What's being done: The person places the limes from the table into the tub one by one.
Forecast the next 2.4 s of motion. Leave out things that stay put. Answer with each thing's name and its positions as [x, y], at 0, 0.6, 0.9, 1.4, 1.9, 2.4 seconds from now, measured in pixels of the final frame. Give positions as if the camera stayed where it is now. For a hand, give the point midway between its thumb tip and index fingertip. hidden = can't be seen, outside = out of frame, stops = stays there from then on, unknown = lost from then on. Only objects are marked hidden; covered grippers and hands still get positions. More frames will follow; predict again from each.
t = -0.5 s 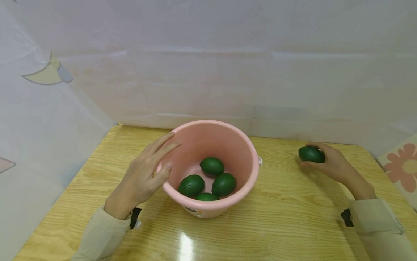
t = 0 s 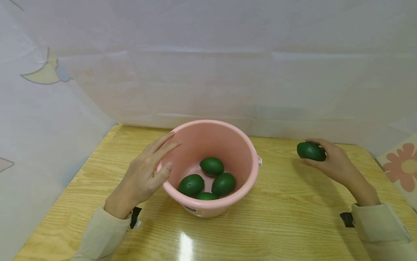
dark green lime: [311, 152] [304, 148] [301, 148] [298, 148] [291, 147] [280, 145]
right hand: [309, 151] [302, 148] [298, 147] [294, 147] [286, 147] [276, 147]

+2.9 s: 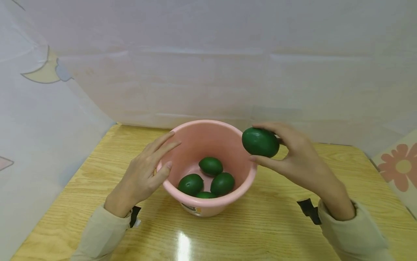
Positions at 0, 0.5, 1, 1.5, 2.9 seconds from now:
dark green lime: [261, 143] [234, 146] [217, 150] [210, 154] [205, 177]
right hand: [256, 147] [230, 150] [214, 153] [207, 158] [207, 145]

